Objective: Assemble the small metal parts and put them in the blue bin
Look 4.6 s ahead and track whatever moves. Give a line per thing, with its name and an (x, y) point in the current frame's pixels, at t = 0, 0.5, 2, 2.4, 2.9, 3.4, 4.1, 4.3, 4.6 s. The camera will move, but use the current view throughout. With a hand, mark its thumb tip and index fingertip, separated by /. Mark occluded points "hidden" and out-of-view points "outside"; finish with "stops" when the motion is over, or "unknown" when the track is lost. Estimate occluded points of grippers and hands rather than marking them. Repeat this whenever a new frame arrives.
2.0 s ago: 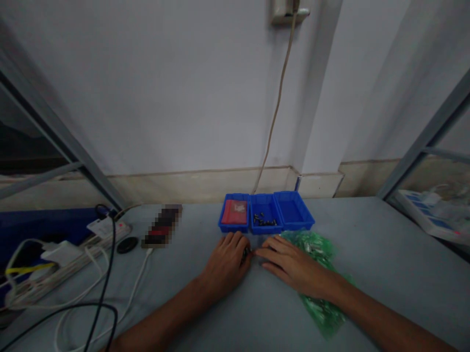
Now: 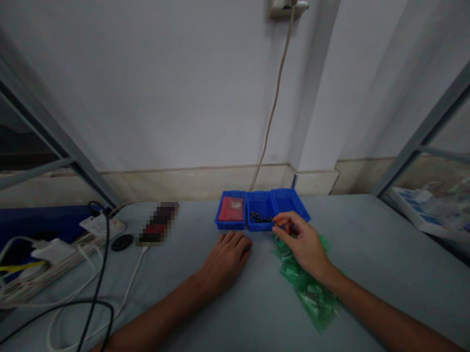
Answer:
left hand: (250, 249)/(252, 250) (248, 250)/(248, 248) (240, 253)/(248, 243) (248, 255)/(247, 244) (249, 250)/(252, 245) stops
right hand: (273, 227)/(274, 222) (271, 228)/(272, 226) (276, 221)/(273, 221) (276, 222)/(273, 221) (273, 226)/(271, 221) (272, 230)/(273, 224) (280, 220)/(274, 223) stops

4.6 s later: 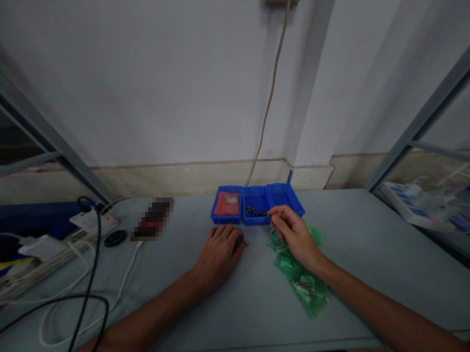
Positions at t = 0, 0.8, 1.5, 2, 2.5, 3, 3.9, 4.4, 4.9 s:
small metal part: (271, 216) (268, 218) (269, 219) (265, 223) (270, 216) (266, 222) (273, 216) (273, 213) (270, 221)
right hand: (273, 215)/(269, 215) (269, 221)/(267, 217) (271, 217)/(266, 216) (265, 226)/(266, 221) (271, 217)/(266, 216) (264, 225)/(268, 219) (272, 211)/(274, 229) (275, 209)/(274, 218) (269, 222)/(272, 221)

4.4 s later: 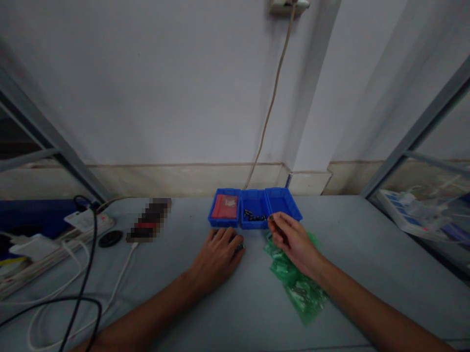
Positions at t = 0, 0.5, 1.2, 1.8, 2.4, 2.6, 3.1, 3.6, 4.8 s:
small metal part: (271, 218) (268, 226) (268, 223) (268, 222) (269, 222) (269, 222) (264, 226) (271, 221) (273, 220)
right hand: (273, 215)/(272, 223) (267, 227)/(270, 225) (268, 225)/(269, 222) (269, 223)/(269, 221) (271, 221)/(268, 224) (271, 219)/(268, 222) (263, 229)/(264, 222) (272, 221)/(269, 222) (272, 218)/(269, 220)

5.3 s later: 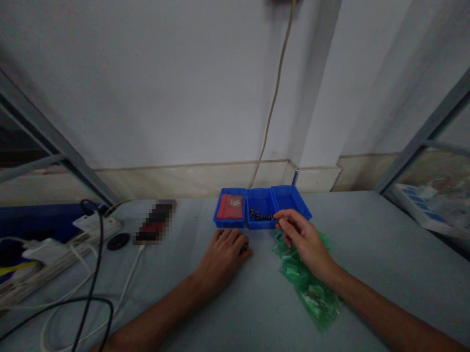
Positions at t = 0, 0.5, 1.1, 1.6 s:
small metal part: (278, 220) (270, 230) (280, 220) (271, 229)
right hand: (279, 218)/(274, 218) (272, 233)/(269, 229) (281, 216)/(277, 217) (274, 231)/(269, 229)

